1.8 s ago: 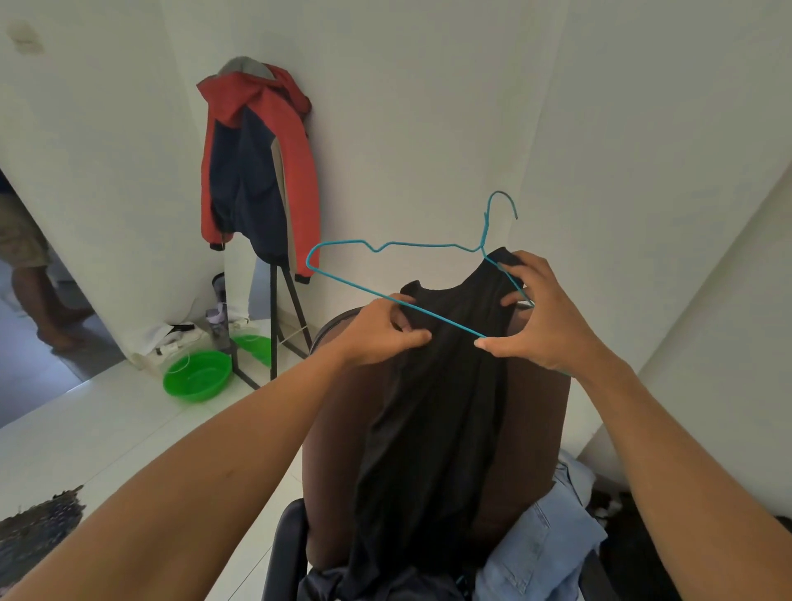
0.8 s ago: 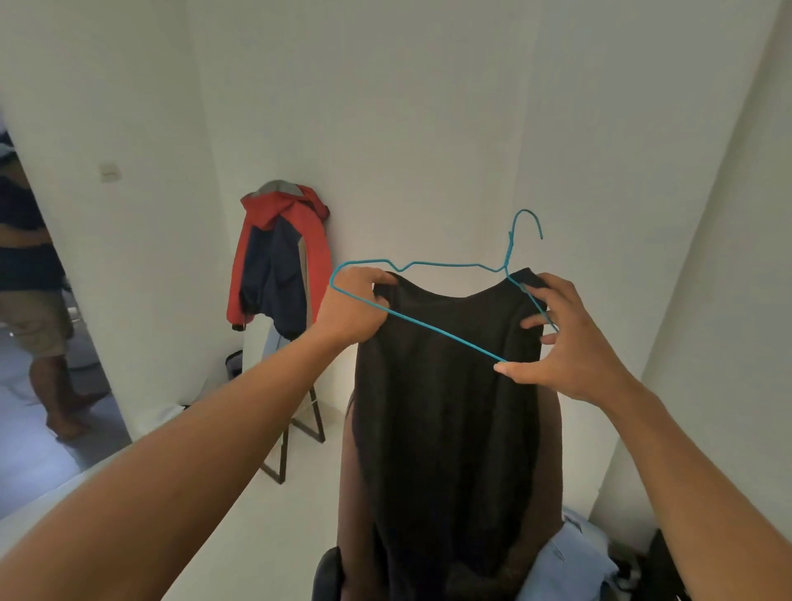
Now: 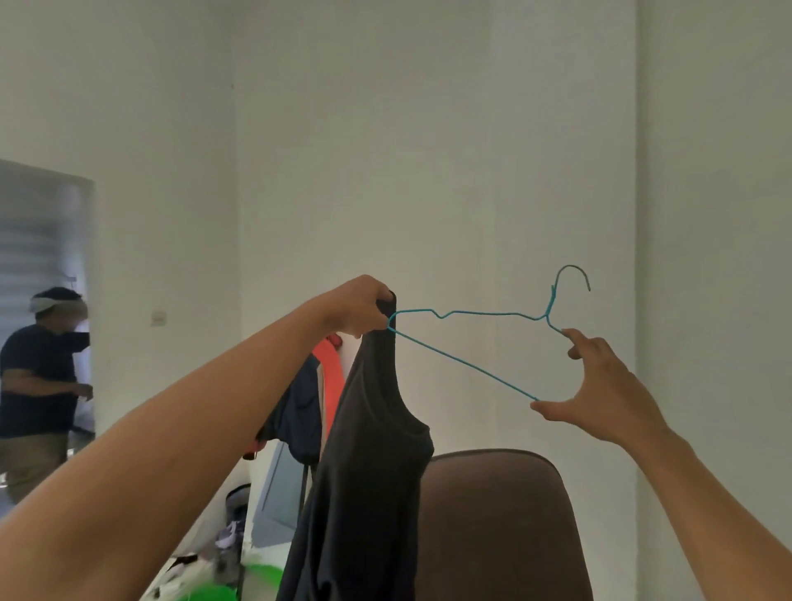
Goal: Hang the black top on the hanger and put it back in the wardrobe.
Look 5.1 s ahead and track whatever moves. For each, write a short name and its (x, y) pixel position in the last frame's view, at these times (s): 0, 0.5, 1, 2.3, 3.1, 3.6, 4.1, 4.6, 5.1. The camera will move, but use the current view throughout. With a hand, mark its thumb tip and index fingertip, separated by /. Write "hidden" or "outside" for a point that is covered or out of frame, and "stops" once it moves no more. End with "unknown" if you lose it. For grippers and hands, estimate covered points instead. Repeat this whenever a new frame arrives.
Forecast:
black long-sleeved top: (361, 483) (384, 479) (444, 442) (375, 428) (389, 449) (389, 454) (375, 463) (339, 454) (356, 456)
teal wire hanger: (542, 322) (510, 277) (491, 246) (355, 226) (360, 254) (369, 261) (381, 265) (393, 262) (411, 263)
left hand: (376, 320)/(381, 311) (400, 303)/(393, 307) (481, 311)/(476, 247) (353, 324)/(344, 227) (359, 328)/(343, 255) (414, 286)/(392, 241) (400, 312)/(383, 256) (367, 302)/(391, 265) (360, 303)/(379, 268)
right hand: (531, 408)/(562, 331) (510, 368)/(539, 279) (481, 329)/(518, 249) (531, 293)/(523, 294) (458, 297)/(454, 304) (441, 296)/(440, 310) (431, 297)/(416, 306) (404, 379)/(427, 265) (427, 356)/(447, 260)

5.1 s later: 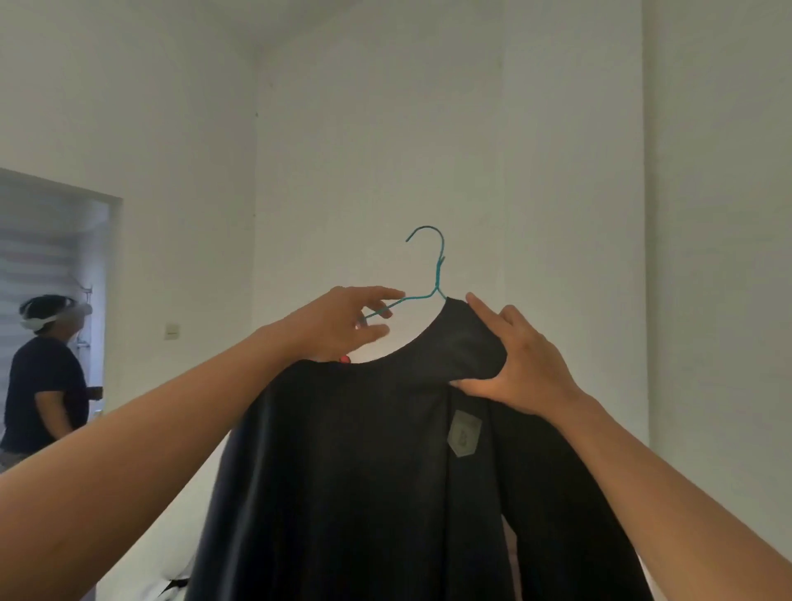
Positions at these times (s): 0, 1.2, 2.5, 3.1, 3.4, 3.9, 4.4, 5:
black long-sleeved top: (384, 477) (422, 467) (416, 496) outside hidden hidden hidden hidden
teal wire hanger: (437, 291) (468, 278) (454, 289) (533, 321) (786, 436) hidden hidden hidden
left hand: (387, 328)/(406, 295) (390, 290)/(400, 297) (383, 408)/(364, 297) (459, 471)/(426, 331) outside/(493, 418) unknown
right hand: (451, 381)/(471, 290) (473, 377)/(501, 280) (484, 385)/(500, 298) (569, 488)/(604, 334) outside unknown

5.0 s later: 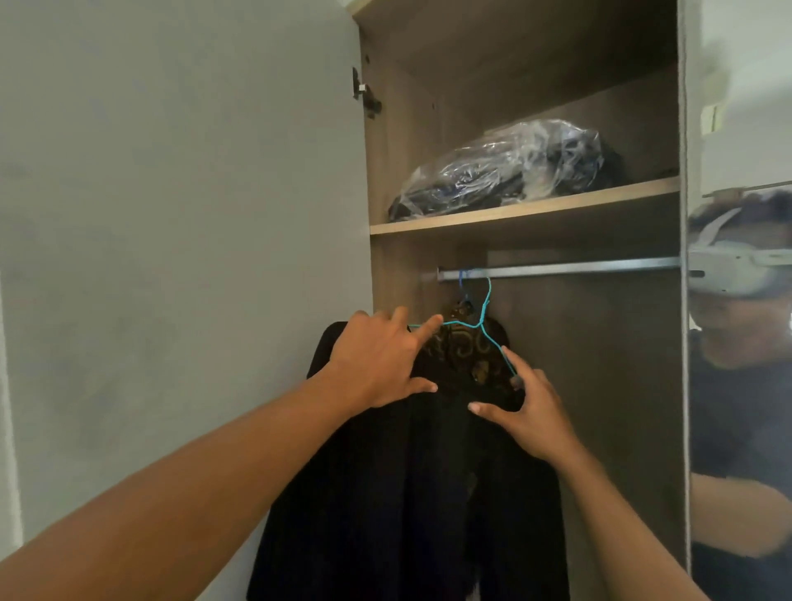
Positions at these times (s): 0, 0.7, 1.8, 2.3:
black long-sleeved top: (415, 489) (478, 407) (464, 420) (453, 438)
teal wire hanger: (480, 326) (505, 312) (464, 310) (468, 310)
left hand: (441, 379)/(443, 303) (487, 339)/(482, 294) (448, 376)/(441, 336) (442, 402)/(429, 348)
right hand: (471, 407)/(501, 347) (507, 369)/(514, 338) (463, 316)/(467, 307) (459, 320)/(462, 310)

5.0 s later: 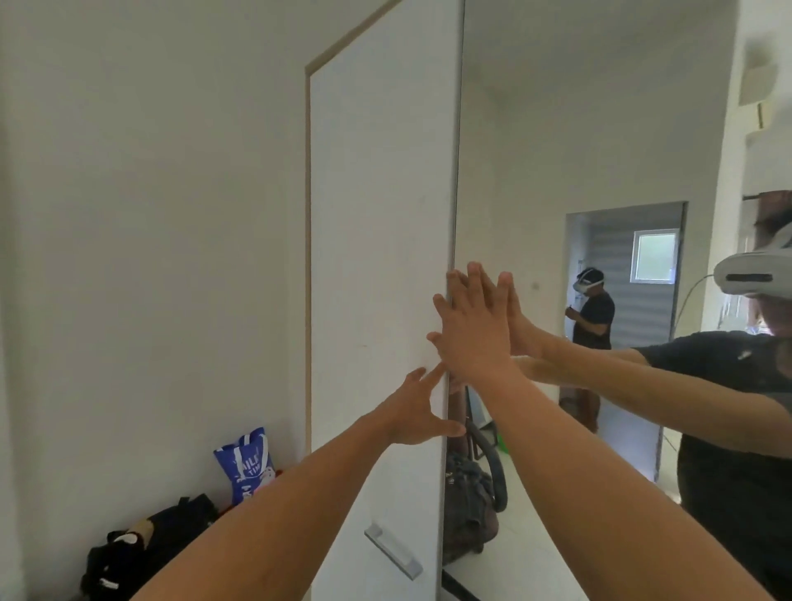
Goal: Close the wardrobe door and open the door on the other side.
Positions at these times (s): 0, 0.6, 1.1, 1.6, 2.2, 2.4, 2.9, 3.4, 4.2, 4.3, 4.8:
white left wardrobe door: (377, 341) (383, 514) stops
left hand: (467, 423)/(444, 354) (549, 550)/(533, 433) outside outside outside outside unknown
right hand: (426, 330)/(437, 291) (569, 449)/(570, 433) outside outside outside outside unknown

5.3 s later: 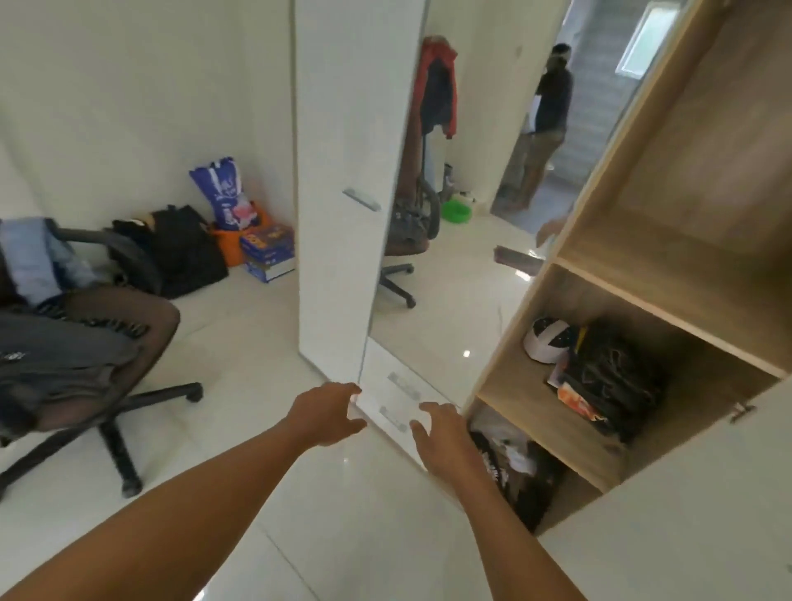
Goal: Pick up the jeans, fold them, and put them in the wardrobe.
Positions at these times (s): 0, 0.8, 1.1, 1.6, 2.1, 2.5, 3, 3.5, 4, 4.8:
light blue jeans: hidden (50, 264) (50, 264) (50, 264) (50, 264) (50, 264) (50, 264) (39, 242) (54, 220) (59, 192)
left hand: (369, 421)/(361, 386) (74, 303)/(47, 293) (99, 270)/(71, 269) (84, 248)/(60, 250) (58, 242)/(35, 248) (72, 254)/(52, 256) (74, 278)/(60, 274) (31, 248)/(11, 241) (16, 190)/(19, 182) outside
right hand: (413, 417)/(419, 401) (115, 262)/(118, 254) (125, 245)/(123, 241) (107, 226)/(104, 225) (73, 219)/(71, 220) (69, 240)/(58, 241) (76, 261)/(67, 261) (58, 235)/(42, 224) (69, 210)/(62, 203) (23, 104)/(18, 102)

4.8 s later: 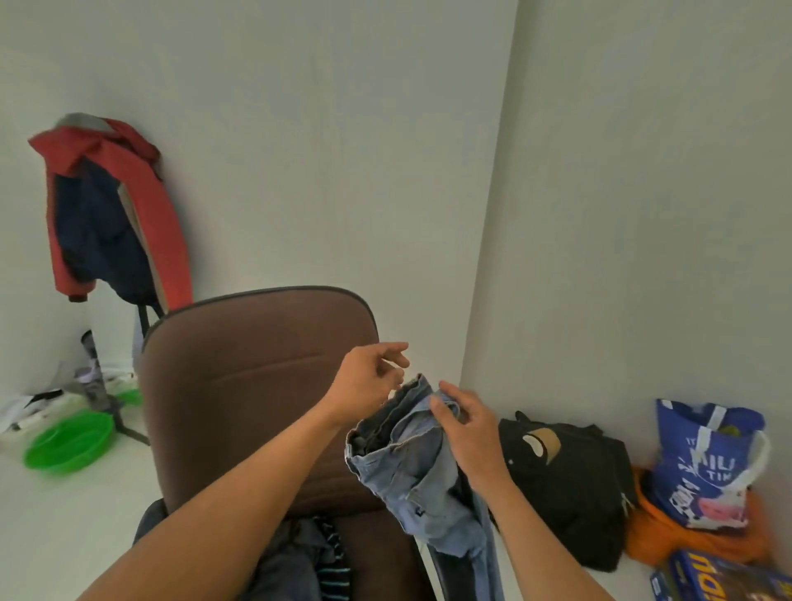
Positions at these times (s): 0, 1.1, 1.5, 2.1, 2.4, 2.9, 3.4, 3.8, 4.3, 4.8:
light blue jeans: (421, 477) (428, 462) (424, 441) (412, 348) (405, 293) (403, 255) (390, 261) (403, 240) (401, 201) (374, 172)
left hand: (405, 373)/(402, 345) (397, 443)/(406, 422) (387, 384)/(395, 382) (396, 226)/(395, 225) (367, 133)/(367, 133) (334, 163)/(315, 90) (307, 187)/(324, 188) (319, 166)/(315, 150) outside outside
right hand: (432, 398)/(436, 382) (444, 381)/(429, 374) (422, 364)/(445, 320) (495, 150)/(508, 132) (477, 101)/(463, 81) outside outside outside outside outside

